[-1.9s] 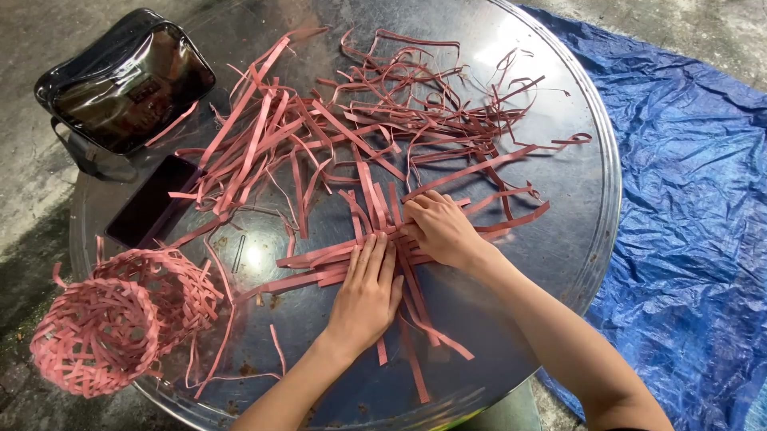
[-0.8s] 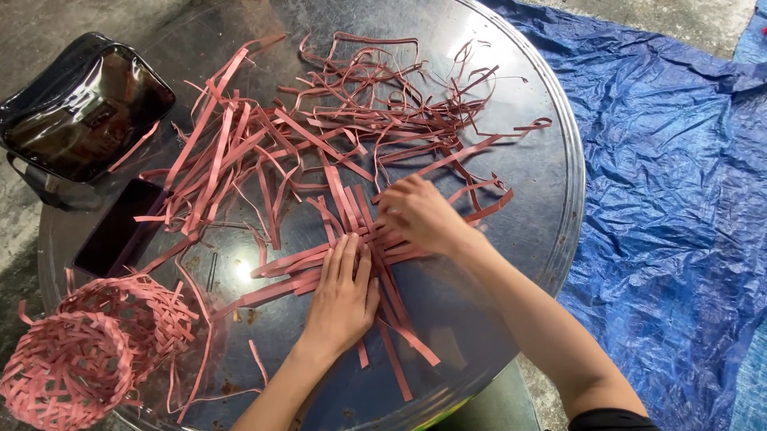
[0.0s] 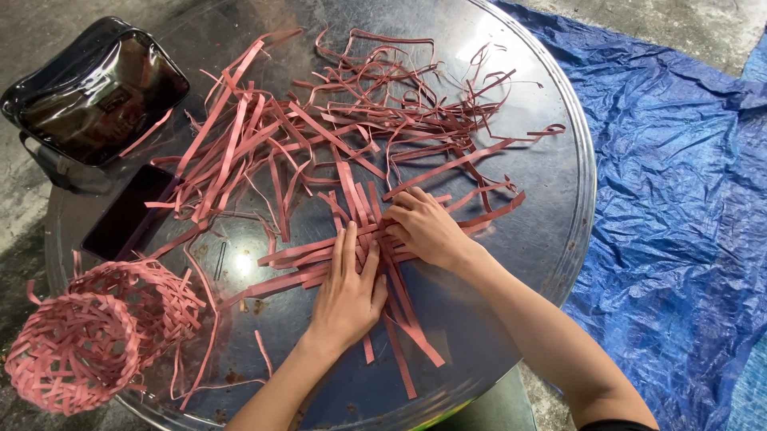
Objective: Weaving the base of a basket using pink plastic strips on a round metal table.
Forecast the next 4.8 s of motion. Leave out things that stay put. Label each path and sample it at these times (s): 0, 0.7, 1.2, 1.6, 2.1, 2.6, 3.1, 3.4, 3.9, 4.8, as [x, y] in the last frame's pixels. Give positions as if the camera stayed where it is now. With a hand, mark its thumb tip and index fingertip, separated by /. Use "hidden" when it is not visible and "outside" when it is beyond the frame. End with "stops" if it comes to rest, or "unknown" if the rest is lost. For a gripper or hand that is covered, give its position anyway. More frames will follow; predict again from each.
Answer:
pink plastic strip: [449, 165] [449, 165] [449, 165] [447, 169] [445, 161] [485, 226] [478, 236] [473, 249] stops
left hand: [381, 277]/[375, 243] [369, 266]/[364, 239] [377, 270]/[364, 240] [376, 270]/[365, 241] [372, 268]/[364, 238] [378, 290]/[363, 242] [373, 293]/[363, 240] [372, 292]/[364, 241] [368, 299]/[363, 240] [368, 287]/[365, 240]
right hand: [388, 229]/[388, 222] [388, 231]/[393, 227] [396, 204]/[400, 201] [428, 172]/[425, 167] [428, 171]/[411, 169] [426, 253]/[431, 260] [422, 260]/[428, 267] [421, 268]/[423, 272] [420, 264]/[420, 266] [425, 265]/[421, 265]

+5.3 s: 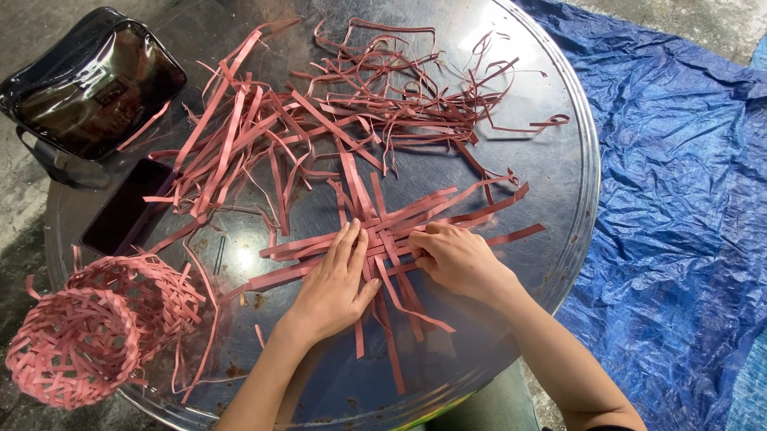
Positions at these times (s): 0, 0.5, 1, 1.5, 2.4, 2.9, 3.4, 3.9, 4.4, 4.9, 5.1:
pink plastic strip: [477, 244] [462, 244] [456, 247] [456, 247] [456, 247] [459, 248] [464, 251] [461, 258] [460, 266] [466, 258] [459, 252]
right hand: [422, 262]/[422, 262] [420, 261]/[425, 260] [383, 381]/[380, 372] [394, 337]/[384, 331] [425, 378]/[394, 350] [419, 256]/[426, 254] [415, 261]/[425, 258] [412, 267]/[426, 266] [415, 272]/[421, 269] [410, 268]/[421, 275] [396, 266]/[413, 266]

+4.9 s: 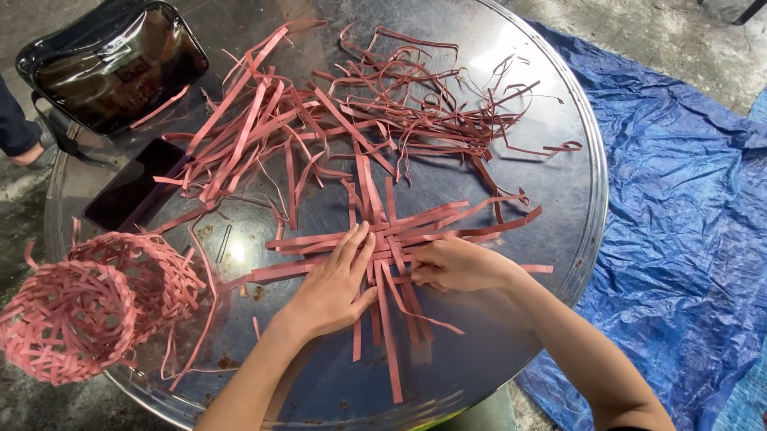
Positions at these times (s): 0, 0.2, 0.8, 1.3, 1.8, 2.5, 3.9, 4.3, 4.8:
pink plastic strip: [470, 273] [463, 267] [438, 269] [412, 270] [404, 268] stops
left hand: [375, 293]/[374, 239] [378, 291]/[375, 237] [374, 292]/[375, 238] [376, 292]/[377, 236] [377, 290]/[378, 235] [378, 292]/[379, 237] [378, 290]/[400, 248] stops
right hand: [415, 278]/[424, 286] [401, 273]/[417, 276] [439, 271]/[448, 271] [411, 272]/[415, 267] [408, 268]/[408, 266] [404, 269]/[404, 264] [405, 294]/[402, 295] [405, 298]/[405, 300] [408, 300]/[410, 300]

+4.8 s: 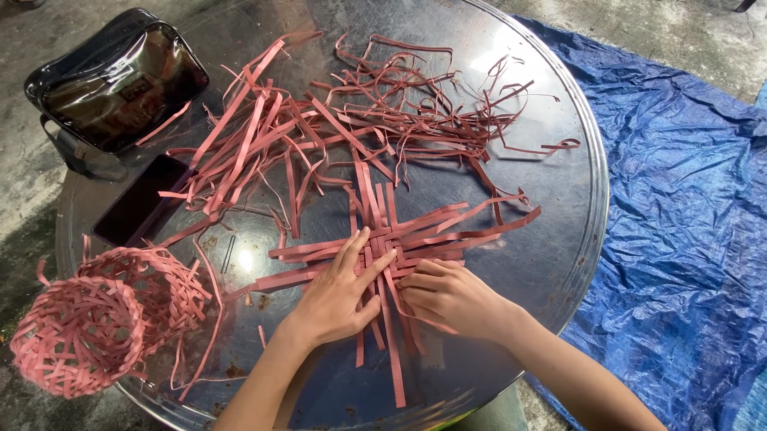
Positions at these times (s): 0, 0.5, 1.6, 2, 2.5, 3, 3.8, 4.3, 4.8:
pink plastic strip: [352, 139] [352, 139] [352, 139] [352, 139] [335, 140] [373, 120] [484, 276] [479, 293] [479, 290]
left hand: [374, 303]/[393, 253] [369, 293]/[394, 255] [394, 290]/[393, 254] stops
right hand: [405, 305]/[409, 305] [406, 300]/[405, 302] [409, 180]/[407, 178] [369, 154]/[377, 151] [345, 156]/[362, 150] [370, 125]/[371, 125] [468, 270]/[482, 279] [469, 286]/[478, 292] [465, 284]/[468, 296]

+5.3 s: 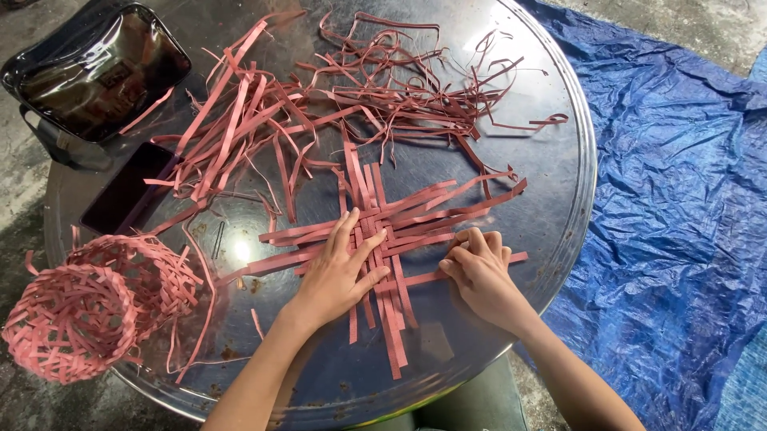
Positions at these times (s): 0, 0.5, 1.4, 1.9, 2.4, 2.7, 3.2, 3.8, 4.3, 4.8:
pink plastic strip: [455, 272] [443, 282] [420, 283] [415, 300] [408, 285] [405, 281] [401, 268] [397, 260] [393, 258] [378, 261]
left hand: [386, 270]/[384, 234] [387, 275]/[382, 238] [389, 273]/[381, 237] [388, 273]/[382, 238] [389, 273]/[383, 237] [379, 261]/[384, 238] [368, 280]/[385, 239] [370, 272]/[384, 242] [370, 269]/[385, 241] [384, 278]/[384, 237]
right hand: [444, 264]/[452, 275] [436, 275]/[447, 285] [401, 285]/[416, 285] [416, 309]/[419, 287] [407, 293]/[412, 280] [410, 288]/[410, 281] [400, 274]/[408, 265] [409, 261]/[411, 259] [403, 261]/[410, 259] [416, 241]/[416, 238]

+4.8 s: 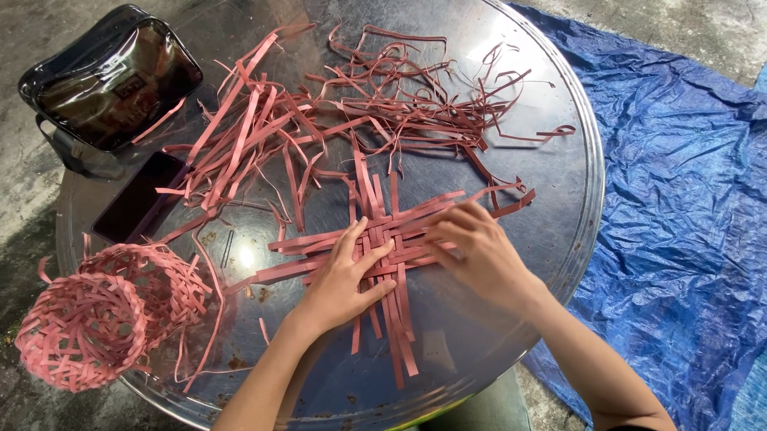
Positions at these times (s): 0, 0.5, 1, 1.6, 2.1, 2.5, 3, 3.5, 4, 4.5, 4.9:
long pink plastic strip: [357, 125] [357, 125] [360, 123] [385, 70] [338, 142] [360, 139] [328, 252] [357, 260] [366, 282] [379, 267] [369, 277]
left hand: [393, 286]/[393, 246] [394, 286]/[394, 246] [392, 286]/[390, 250] [393, 285]/[395, 245] [394, 287]/[392, 247] [381, 272]/[382, 231] [271, 239]/[289, 228] [323, 266]/[326, 266] [358, 296]/[359, 292] [353, 307]/[356, 287] [325, 292]/[325, 284]
right hand: [425, 250]/[425, 247] [392, 179]/[389, 173] [374, 148]/[371, 140] [395, 96]/[406, 77] [338, 174]/[337, 166] [363, 177]/[350, 142] [364, 274]/[352, 257] [405, 230]/[404, 244] [375, 284]/[383, 258] [391, 262]/[399, 257] [378, 291]/[389, 281]

